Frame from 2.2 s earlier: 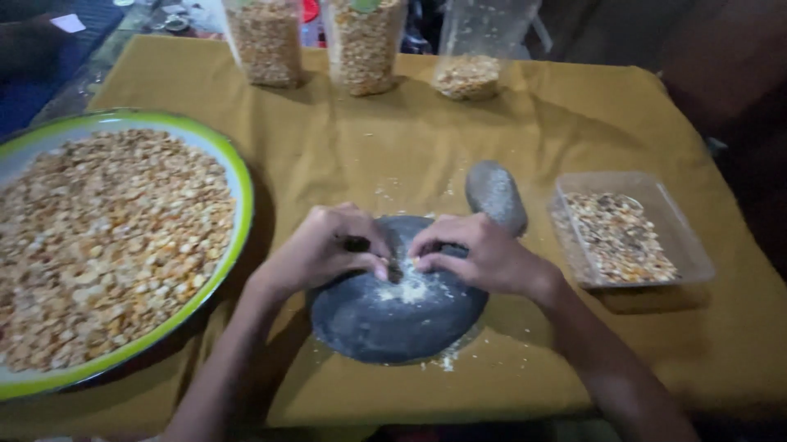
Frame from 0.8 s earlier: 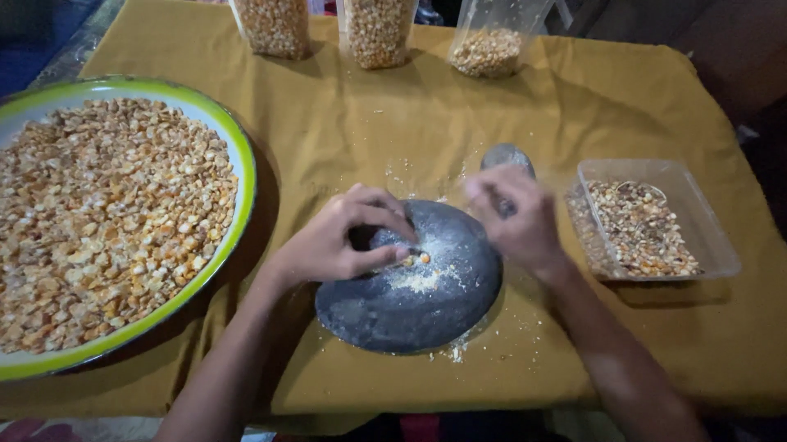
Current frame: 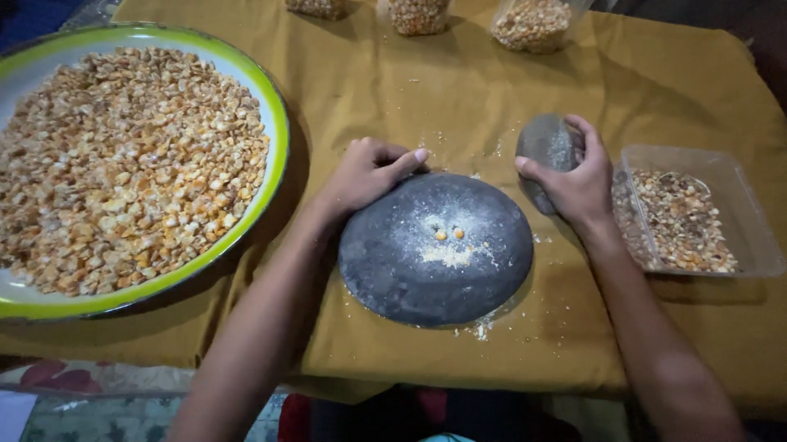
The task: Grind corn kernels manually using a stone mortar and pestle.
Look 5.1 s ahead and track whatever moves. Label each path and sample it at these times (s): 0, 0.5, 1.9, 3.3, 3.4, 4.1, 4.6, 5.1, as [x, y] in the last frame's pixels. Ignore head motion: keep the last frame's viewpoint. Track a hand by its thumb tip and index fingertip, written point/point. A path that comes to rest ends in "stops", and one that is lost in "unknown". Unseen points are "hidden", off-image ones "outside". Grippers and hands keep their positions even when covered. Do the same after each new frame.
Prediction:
small oval gray pestle stone: [548, 160] [528, 161] [429, 233] [420, 239] [440, 228] [508, 194] [525, 196] [540, 177]
left hand: [434, 154]/[430, 171] [428, 154]/[425, 170] [425, 162]/[420, 182] [425, 163]/[419, 185] [427, 165]/[424, 184] [430, 167]/[434, 176] [428, 165]/[437, 174] [442, 246]/[449, 235]
right hand: [516, 166]/[568, 118] [511, 167]/[533, 115] [402, 277]/[385, 228] [405, 279]/[388, 226] [426, 266]/[410, 208] [489, 205]/[478, 147] [510, 200]/[497, 148] [553, 132]/[548, 131]

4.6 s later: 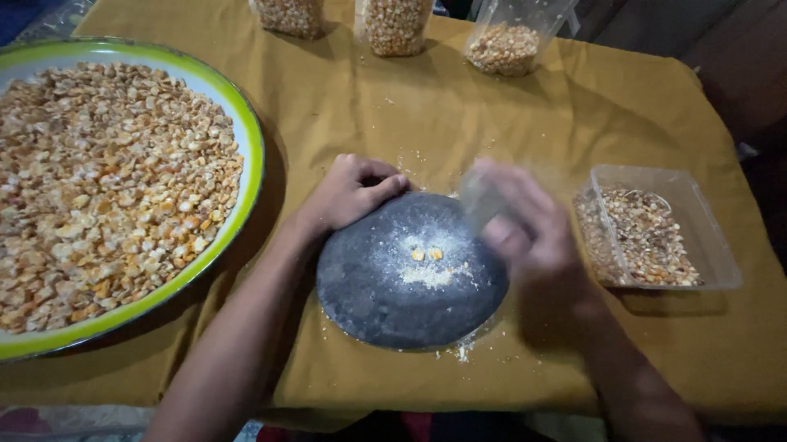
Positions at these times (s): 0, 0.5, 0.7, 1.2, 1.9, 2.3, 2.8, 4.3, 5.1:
small oval gray pestle stone: [494, 209] [511, 190] [510, 197] stops
left hand: [405, 179]/[414, 188] [419, 257]/[425, 247] [418, 267]/[426, 255] [412, 262]/[415, 243] [414, 251]/[418, 231] [291, 226]/[287, 210] [136, 235]/[148, 229] [598, 219]/[600, 208] [592, 193]/[595, 190]
right hand: [482, 213]/[469, 164] [521, 148]/[517, 147] [523, 162]/[520, 168] [433, 251]/[421, 246] [432, 251]/[430, 247] [311, 224]/[310, 211] [173, 223]/[170, 209] [635, 211]/[627, 211] [665, 188]/[667, 188]

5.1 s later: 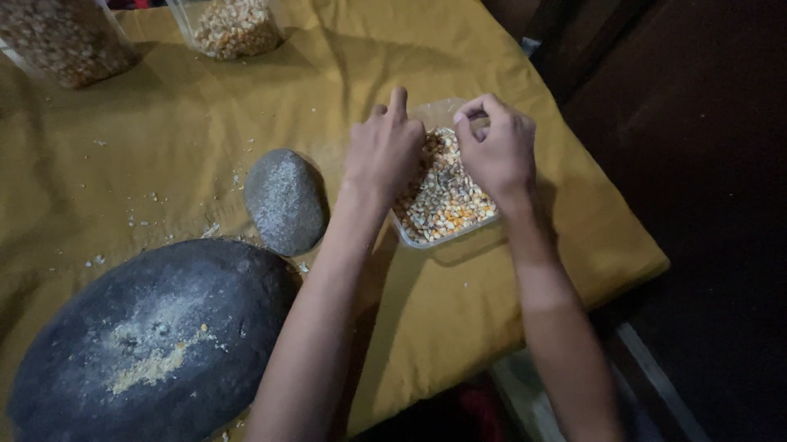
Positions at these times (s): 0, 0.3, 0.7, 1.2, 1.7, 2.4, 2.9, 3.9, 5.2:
small oval gray pestle stone: [285, 201] [285, 201] [285, 201] [285, 201] [285, 201] [285, 201] [285, 201] [285, 201] [326, 182]
left hand: [406, 147]/[410, 143] [409, 144]/[411, 144] [412, 155]/[419, 149] [420, 155]/[424, 142] [435, 130]/[443, 125] [199, 338]/[207, 332] [214, 340]/[210, 322] [183, 322]/[192, 315] [187, 212]/[200, 232]
right hand: [460, 118]/[463, 117] [469, 113]/[468, 109] [458, 115]/[450, 113] [479, 97]/[474, 99] [470, 106]/[470, 102] [225, 316]/[216, 312] [216, 308]/[209, 313] [218, 312]/[223, 308] [318, 147]/[292, 130]

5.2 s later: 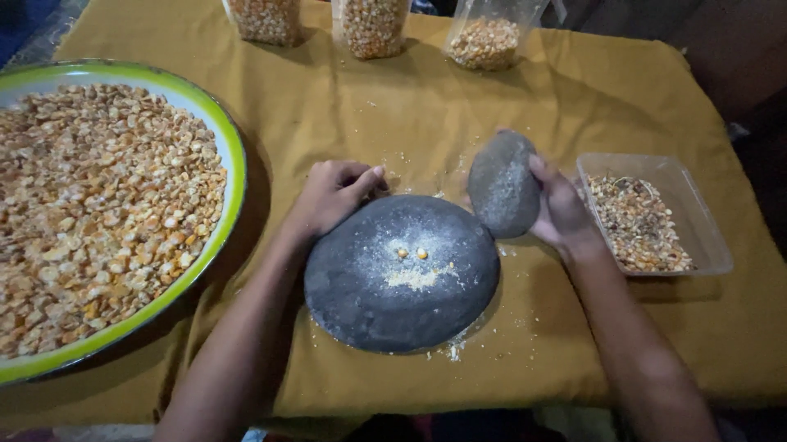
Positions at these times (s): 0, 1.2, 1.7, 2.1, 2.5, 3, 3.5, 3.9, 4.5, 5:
small oval gray pestle stone: [504, 184] [438, 213] [464, 206] [436, 233] [415, 246] [385, 242] [486, 172] [496, 183] stops
left hand: [389, 169]/[386, 189] [383, 174]/[384, 196] [386, 172]/[386, 198] [386, 172]/[385, 196] [386, 172]/[387, 197] [386, 172]/[357, 198] [386, 171]/[387, 188] [394, 241]/[402, 238] [403, 257]/[410, 250] [391, 248]/[410, 257]
right hand: [530, 152]/[499, 131] [420, 241]/[397, 213] [455, 212]/[439, 165] [425, 254]/[407, 209] [400, 285]/[388, 230] [354, 279]/[342, 233] [533, 130]/[469, 127] [510, 144]/[502, 149] [418, 249]/[414, 247] [415, 265]/[418, 261]

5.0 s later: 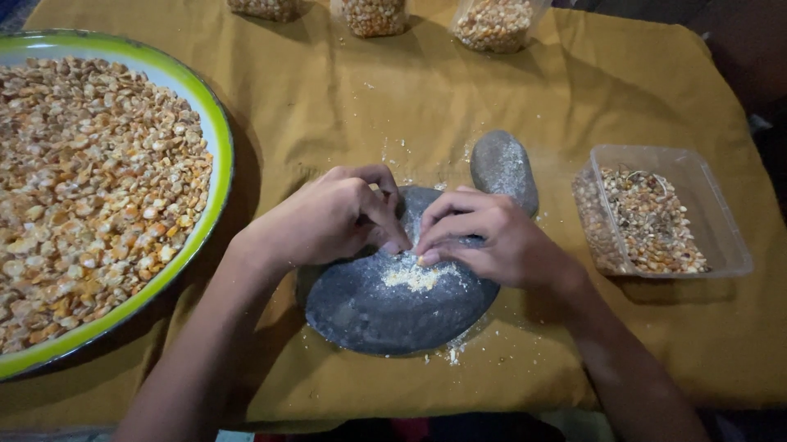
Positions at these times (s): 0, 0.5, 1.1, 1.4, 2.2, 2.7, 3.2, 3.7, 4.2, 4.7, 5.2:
yellow corn kernel: [422, 260] [429, 261] [278, 211] hidden hidden hidden hidden hidden hidden hidden hidden
left hand: [391, 239]/[410, 249] [400, 247]/[403, 244] [188, 210]/[189, 203] [84, 250]/[84, 235] [427, 223]/[422, 228] [605, 183]/[615, 166] [602, 161]/[608, 162] [615, 168]/[613, 171] [640, 160]/[639, 153] [655, 161]/[661, 163] [710, 162]/[728, 156]
right hand: [415, 257]/[418, 253] [425, 259]/[430, 256] [292, 202]/[287, 193] [143, 211]/[136, 198] [630, 209]/[631, 197] [691, 171]/[682, 163] [695, 188]/[684, 181] [682, 192]/[679, 185] [697, 180]/[690, 179] [720, 170]/[717, 163] [703, 173]/[714, 162]

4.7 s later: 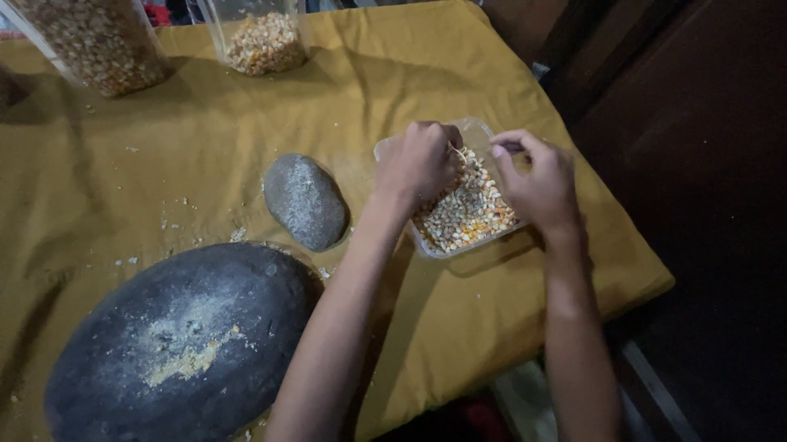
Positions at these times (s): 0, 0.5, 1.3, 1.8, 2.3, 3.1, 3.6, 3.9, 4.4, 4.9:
small oval gray pestle stone: [305, 201] [305, 201] [305, 201] [305, 201] [333, 180] [319, 183] [301, 200] [244, 240] [223, 226] [241, 243]
left hand: [447, 154]/[457, 153] [473, 151]/[485, 142] [240, 320]/[235, 300] [220, 312]/[226, 302] [199, 212]/[212, 232] [208, 197]/[216, 210] [208, 197]/[216, 210] [208, 196]/[214, 210] [201, 197]/[215, 216] [200, 201]/[217, 213]
right hand: [495, 150]/[491, 145] [485, 156]/[488, 144] [242, 292]/[241, 285] [242, 296]/[239, 292] [300, 175]/[341, 150] [324, 143]/[298, 132] [288, 184]/[264, 159] [225, 299]/[181, 242] [199, 264]/[165, 203] [184, 263]/[188, 216]

